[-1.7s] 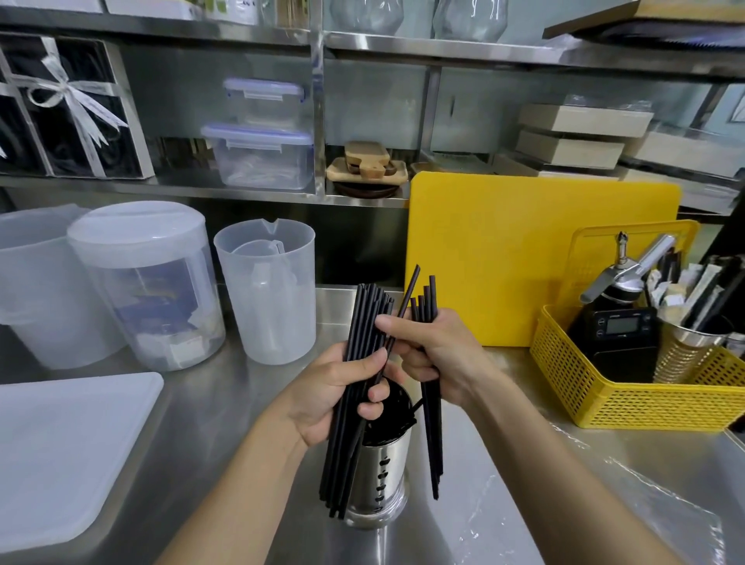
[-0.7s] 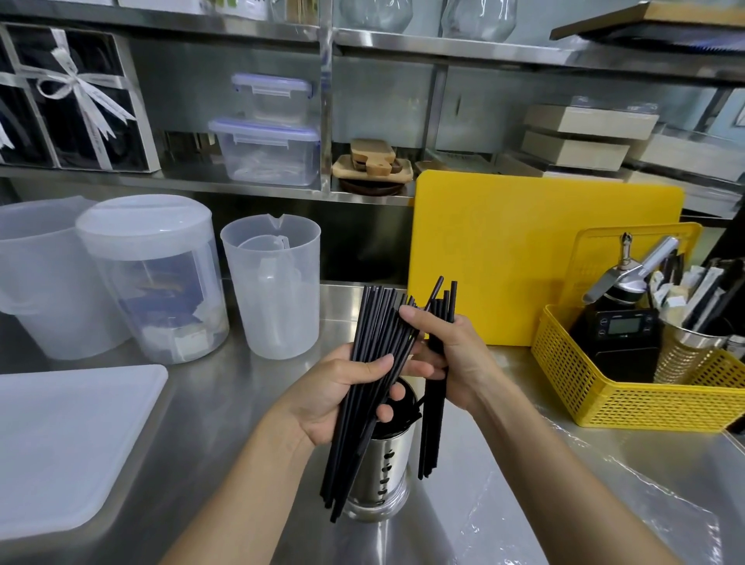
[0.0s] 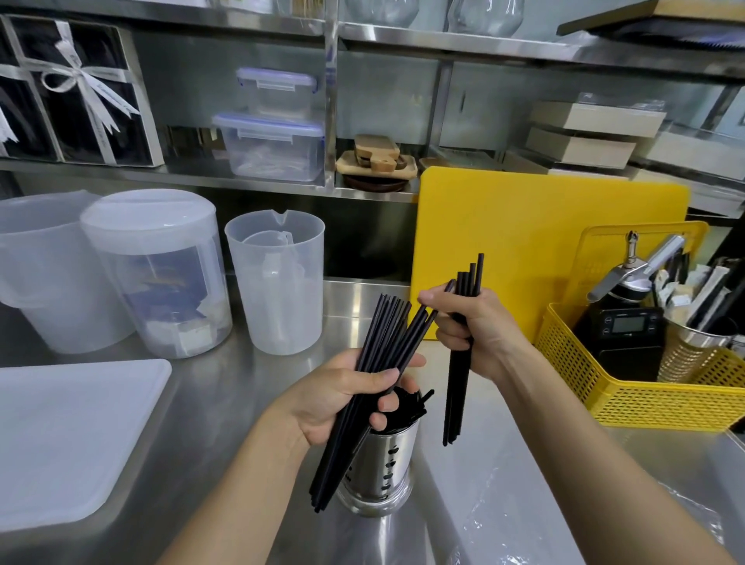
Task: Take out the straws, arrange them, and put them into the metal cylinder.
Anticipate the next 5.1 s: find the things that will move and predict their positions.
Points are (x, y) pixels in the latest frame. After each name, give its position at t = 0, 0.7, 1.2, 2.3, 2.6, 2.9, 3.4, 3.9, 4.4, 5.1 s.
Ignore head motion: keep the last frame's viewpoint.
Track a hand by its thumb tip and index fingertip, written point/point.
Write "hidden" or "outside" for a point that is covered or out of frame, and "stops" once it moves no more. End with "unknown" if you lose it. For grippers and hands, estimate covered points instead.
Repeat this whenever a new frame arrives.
bundle of black straws: (365, 396) (357, 352) (358, 352) (366, 382) (353, 360) (326, 321) (350, 290) (392, 325) (394, 348) (395, 372)
left hand: (405, 381)/(426, 367) (360, 284)/(372, 303) (392, 306)/(396, 312) (402, 329)/(433, 364) (383, 312)/(391, 327) (330, 279)/(330, 279) (387, 277)/(377, 278) (439, 319)/(417, 325) (420, 338)/(443, 331) (412, 350)/(430, 352)
right hand: (417, 298)/(433, 300) (384, 326)/(385, 323) (393, 292)/(400, 308) (317, 426)/(367, 402) (341, 422)/(372, 392) (396, 336)/(382, 310) (378, 342)/(360, 325) (384, 261)/(380, 264) (389, 284)/(387, 286) (386, 316)/(400, 307)

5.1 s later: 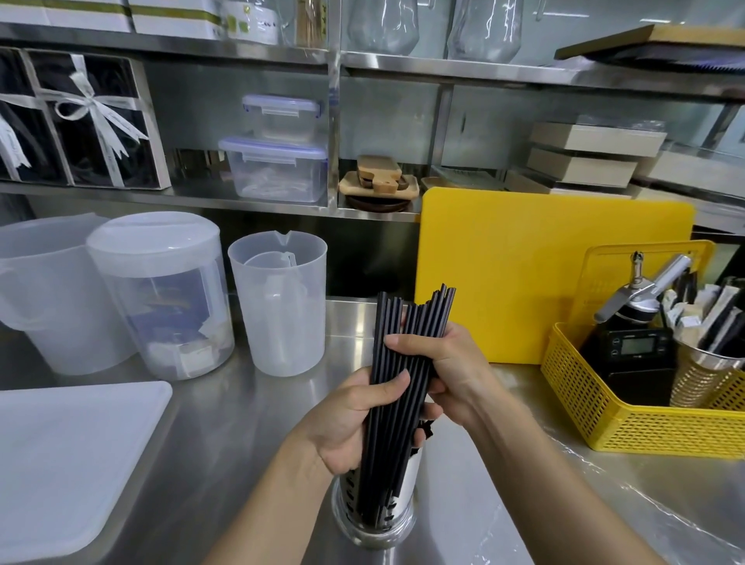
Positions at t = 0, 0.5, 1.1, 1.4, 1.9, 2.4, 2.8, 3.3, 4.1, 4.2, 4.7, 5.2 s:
bundle of black straws: (396, 402) (392, 408) (376, 414) (378, 419) (379, 422) (383, 434) (382, 435) (380, 433) (346, 363) (343, 337) (336, 312) (377, 304)
left hand: (413, 379)/(432, 381) (411, 382)/(428, 385) (405, 408)/(432, 388) (409, 414)/(436, 394) (407, 421)/(442, 406) (410, 434)/(452, 423) (408, 435)/(449, 425) (408, 435)/(447, 425) (363, 307)/(369, 326) (356, 290)/(378, 304) (354, 278)/(342, 280) (418, 315)/(404, 328)
right hand: (387, 343)/(401, 334) (374, 351)/(389, 332) (418, 290)/(408, 283) (397, 328)/(390, 326) (409, 306)/(404, 300) (379, 334)/(378, 341) (406, 308)/(414, 320) (397, 340)/(410, 343) (416, 290)/(429, 312) (394, 301)/(406, 328) (410, 322)/(388, 325) (418, 280)/(409, 280)

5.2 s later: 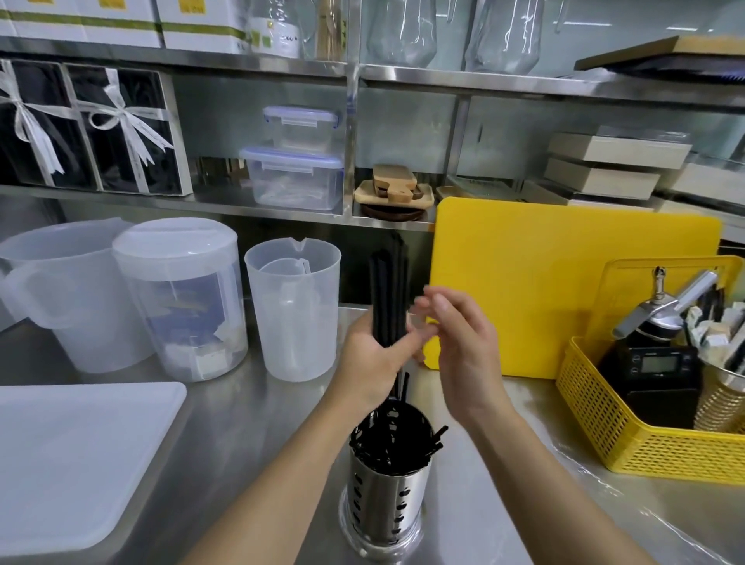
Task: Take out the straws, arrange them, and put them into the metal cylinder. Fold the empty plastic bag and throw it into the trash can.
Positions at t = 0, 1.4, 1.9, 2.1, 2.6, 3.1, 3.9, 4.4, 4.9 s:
bundle of black straws: (389, 315) (403, 429) stops
clear plastic bag: (582, 518) (582, 518) (582, 518) (582, 518) (582, 518) outside outside outside outside
left hand: (429, 326)/(415, 339) (425, 415)/(428, 401) (483, 404)/(474, 361) (569, 468)/(558, 417) outside/(534, 526) (528, 555)/(510, 549) (509, 548)/(525, 560) (508, 542)/(534, 553) (549, 557)/(548, 510)
right hand: (430, 292)/(422, 291) (432, 354)/(423, 347) (491, 390)/(493, 371) (558, 445)/(568, 415) outside outside outside outside outside

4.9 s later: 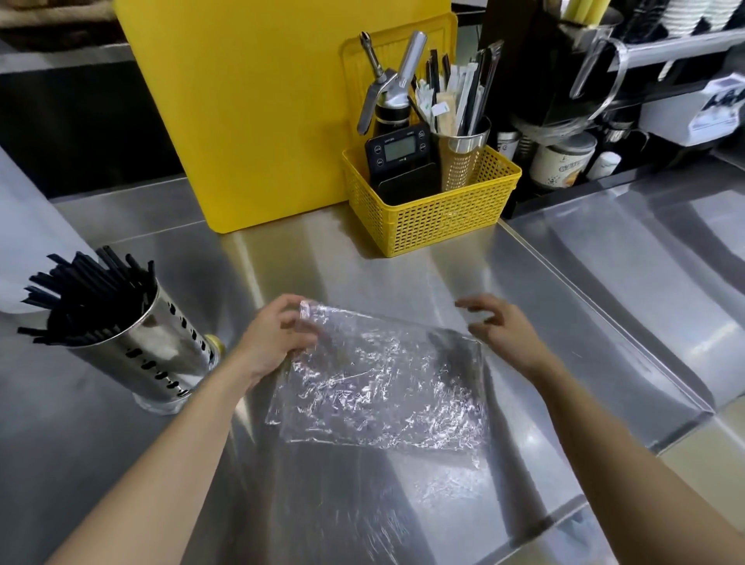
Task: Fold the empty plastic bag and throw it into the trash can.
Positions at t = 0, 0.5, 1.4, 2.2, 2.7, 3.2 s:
clear plastic bag: (382, 379) (375, 348) (372, 352) (381, 369) (387, 370) (411, 404)
left hand: (318, 341)/(311, 308) (274, 266)/(280, 261) (333, 326)/(330, 335) (324, 343)/(331, 333) (351, 366)/(348, 329) (361, 391)/(363, 390)
right hand: (468, 328)/(452, 306) (418, 313)/(417, 313) (428, 345)/(439, 349) (438, 345)/(435, 341) (428, 355)/(427, 319) (462, 377)/(461, 370)

